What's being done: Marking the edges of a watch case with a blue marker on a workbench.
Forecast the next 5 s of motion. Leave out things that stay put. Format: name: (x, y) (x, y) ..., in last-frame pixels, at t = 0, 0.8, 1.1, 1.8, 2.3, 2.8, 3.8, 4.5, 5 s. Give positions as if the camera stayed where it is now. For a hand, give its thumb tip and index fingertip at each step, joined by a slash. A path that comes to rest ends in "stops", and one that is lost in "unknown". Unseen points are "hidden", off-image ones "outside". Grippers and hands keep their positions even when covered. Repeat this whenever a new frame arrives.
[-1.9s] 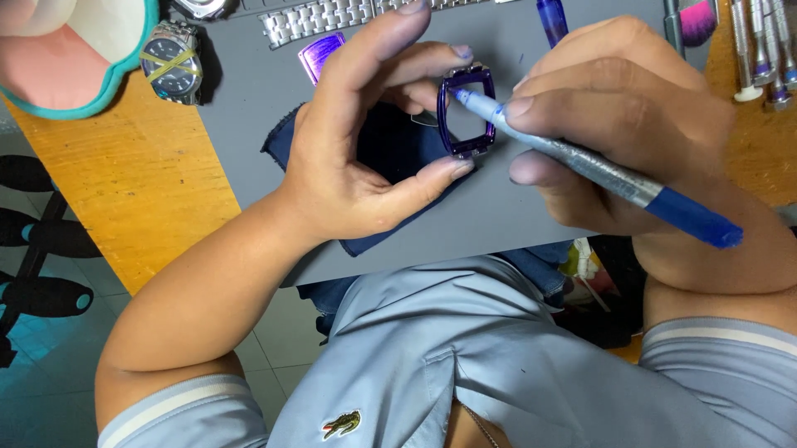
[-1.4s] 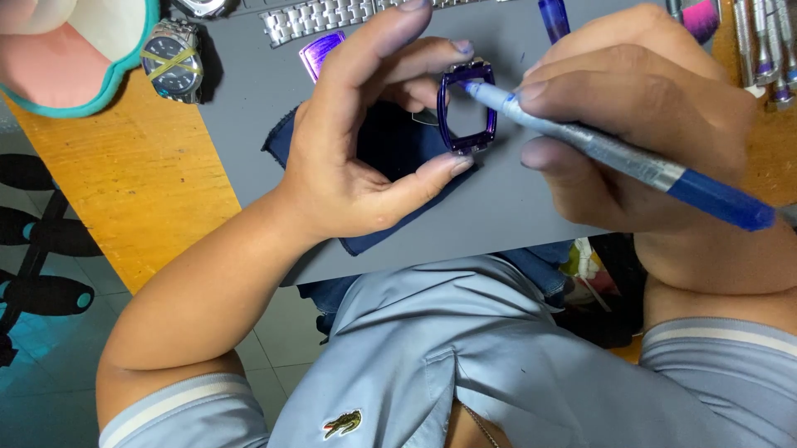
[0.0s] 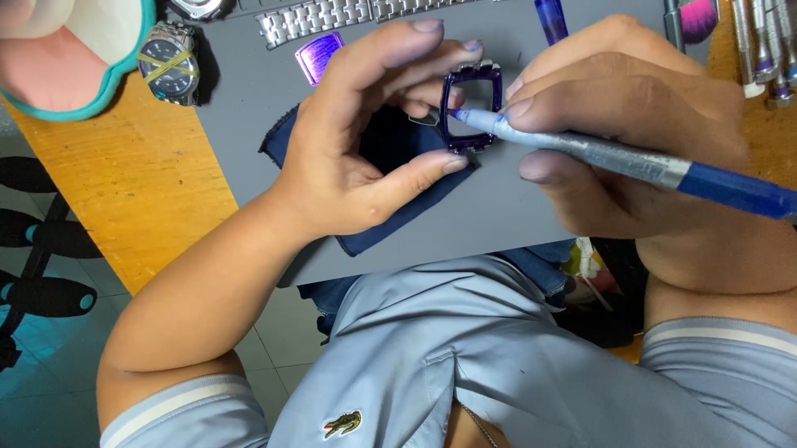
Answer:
blue-inked watch case: (472, 107) (483, 120) (482, 123) (475, 119) (464, 115) (461, 120) (458, 124) (453, 121) (452, 127)
blue marker pen: (625, 159) (643, 168) (638, 175) (633, 167) (627, 148) (621, 153) (623, 153) (604, 149) (604, 142)
left hand: (460, 162)/(421, 37) (464, 166)/(446, 63) (463, 162)/(452, 75) (459, 156)/(448, 75) (458, 159)/(445, 74) (453, 158)/(463, 72) (459, 169)/(444, 62) (459, 170)/(419, 47) (462, 170)/(428, 58)
right hand: (525, 160)/(516, 109) (534, 186)/(513, 147) (529, 191)/(514, 150) (528, 173)/(521, 142) (532, 153)/(518, 127) (513, 159)/(515, 118) (510, 159)/(517, 110) (497, 158)/(504, 97) (494, 159)/(497, 110)

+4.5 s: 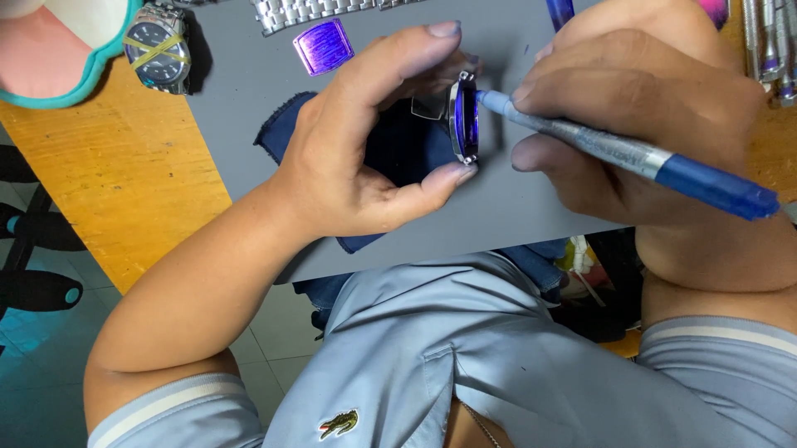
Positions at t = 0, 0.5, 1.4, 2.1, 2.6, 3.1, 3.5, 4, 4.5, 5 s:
blue-inked watch case: (464, 118) (463, 125) (468, 126) (469, 123) (467, 116) (457, 114) (454, 109) (446, 115) (445, 126) (441, 127)
blue marker pen: (625, 151) (627, 144) (642, 135) (645, 137) (644, 139) (625, 152) (631, 155) (612, 163) (584, 175) (592, 181)
left hand: (468, 169)/(432, 38) (471, 169)/(442, 50) (468, 170)/(454, 73) (471, 158)/(462, 84) (467, 168)/(434, 44) (449, 138)/(441, 27) (442, 126)/(435, 21) (420, 100)/(451, 56) (413, 101)/(457, 69) (413, 99)/(457, 73)
right hand: (512, 158)/(519, 94) (510, 160)/(513, 108) (518, 155)/(521, 110) (529, 159)/(522, 116) (527, 153)/(530, 92) (521, 164)/(523, 106) (519, 165)/(521, 110) (516, 176)/(512, 116) (504, 180)/(498, 126) (503, 182)/(499, 129)

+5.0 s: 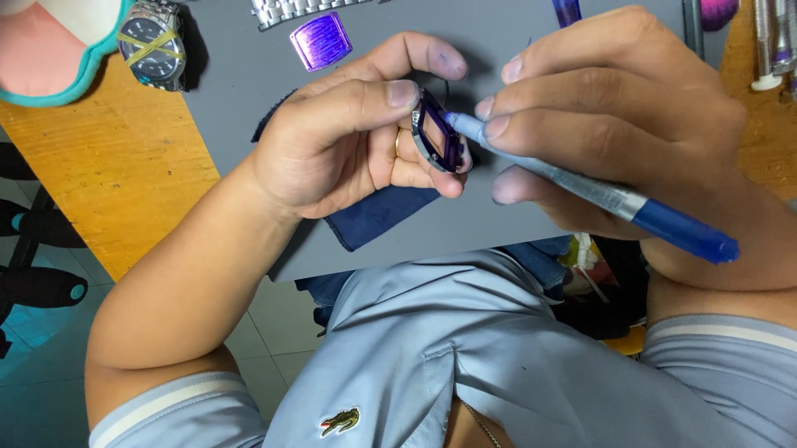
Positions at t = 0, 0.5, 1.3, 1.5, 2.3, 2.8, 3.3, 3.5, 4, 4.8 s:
blue-inked watch case: (437, 129) (436, 131) (449, 150) (454, 156) (457, 131) (460, 124) (465, 125) (467, 125) (468, 128) (449, 123)
blue marker pen: (588, 188) (605, 193) (616, 205) (736, 172) (756, 141) (719, 148) (651, 176) (664, 170) (674, 168) (705, 145)
left hand: (408, 102)/(453, 74) (409, 98)/(454, 72) (414, 144)/(457, 74) (417, 185)/(448, 59) (447, 160)/(415, 167) (438, 151)/(437, 187) (440, 147)/(448, 195) (440, 146)/(455, 196) (439, 148)/(456, 199) (444, 171)/(388, 56)
right hand: (498, 188)/(494, 134) (510, 196)/(504, 140) (530, 215)/(519, 139) (623, 187)/(587, 119) (634, 155)/(613, 108) (583, 156)/(582, 113) (536, 192)/(536, 136) (542, 174)/(545, 130) (551, 153)/(558, 123) (575, 140)/(574, 92)

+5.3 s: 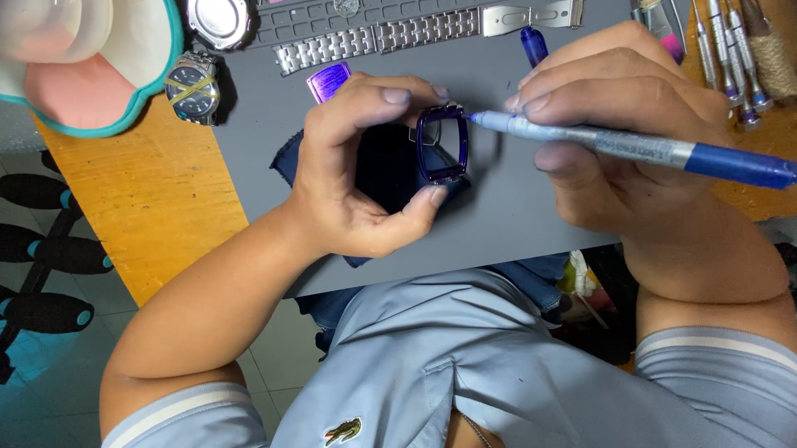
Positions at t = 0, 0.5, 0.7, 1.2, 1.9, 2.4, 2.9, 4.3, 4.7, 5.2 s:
blue-inked watch case: (442, 144) (443, 142) (443, 141) (440, 136) (438, 130) stops
blue marker pen: (633, 147) (634, 154) (635, 156) (634, 170) (630, 180) (632, 180) (631, 182) (625, 193) (628, 189) (620, 192)
right hand: (532, 151)/(533, 112) (540, 156)/(535, 126) (540, 159)/(537, 123) (540, 177)/(534, 135) (533, 194)/(527, 149) (535, 192)/(526, 151) (534, 197)/(528, 150) (529, 208)/(521, 161) stops

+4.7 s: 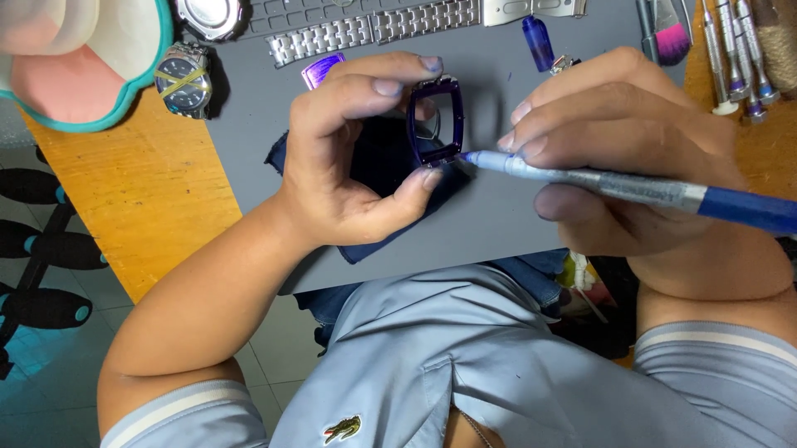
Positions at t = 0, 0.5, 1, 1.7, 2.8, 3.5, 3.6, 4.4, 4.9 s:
blue-inked watch case: (436, 121) (435, 120) (436, 122) (435, 121) (434, 119) (435, 119) (434, 118) (443, 201) (460, 150)
blue marker pen: (635, 188) (627, 190) (630, 186) (624, 187) (625, 187) (623, 187) (625, 188) (503, 182) (535, 141)
left hand: (431, 169)/(387, 98) (435, 168)/(386, 99) (434, 169)/(392, 101) (432, 169)/(389, 99) (435, 169)/(391, 93) (434, 167)/(390, 92) (432, 164)/(388, 91) (406, 210)/(446, 44) (432, 180)/(467, 100)
right hand: (532, 199)/(530, 154) (533, 203)/(525, 154) (530, 198)/(523, 152) (529, 198)/(518, 152) (531, 200)/(524, 152) (529, 200)/(519, 152) (536, 197)/(521, 152) (447, 228)/(466, 183) (440, 210)/(510, 130)

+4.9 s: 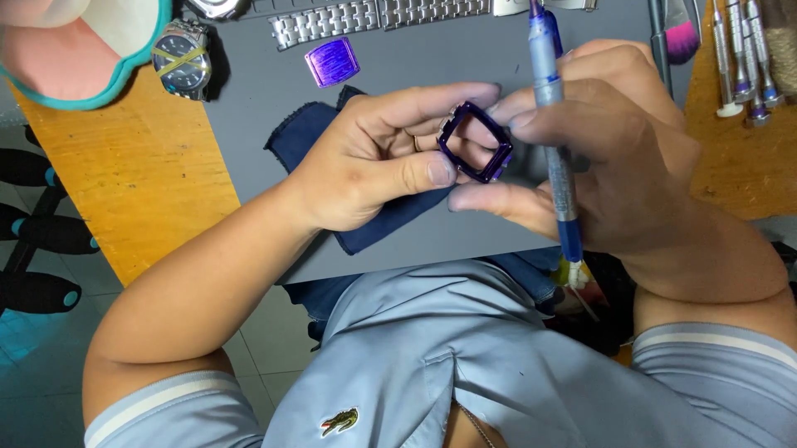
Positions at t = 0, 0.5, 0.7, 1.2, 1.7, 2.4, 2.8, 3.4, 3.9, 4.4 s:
blue-inked watch case: (474, 142) (445, 165) (454, 179) (464, 161) (468, 158) (468, 156) (470, 157) (453, 171) stops
blue marker pen: (554, 134) (676, 174) (649, 194) (612, 225) (606, 229) (613, 225) (633, 216) (636, 211) (622, 212) (631, 212)
left hand: (445, 171)/(483, 91) (409, 169)/(489, 128) (421, 188)/(496, 136) (434, 181)/(486, 123) (438, 178)/(487, 117) (439, 179)/(487, 118) (436, 178)/(489, 121) (421, 173)/(488, 146) stops
right hand: (451, 203)/(530, 121) (631, 174)/(630, 135) (590, 201)/(588, 154) (526, 224)/(537, 181) (524, 217)/(533, 176) (527, 208)/(543, 169) (533, 205)/(552, 168) (542, 198)/(550, 152) (526, 204)/(543, 163) (527, 201)/(542, 161)

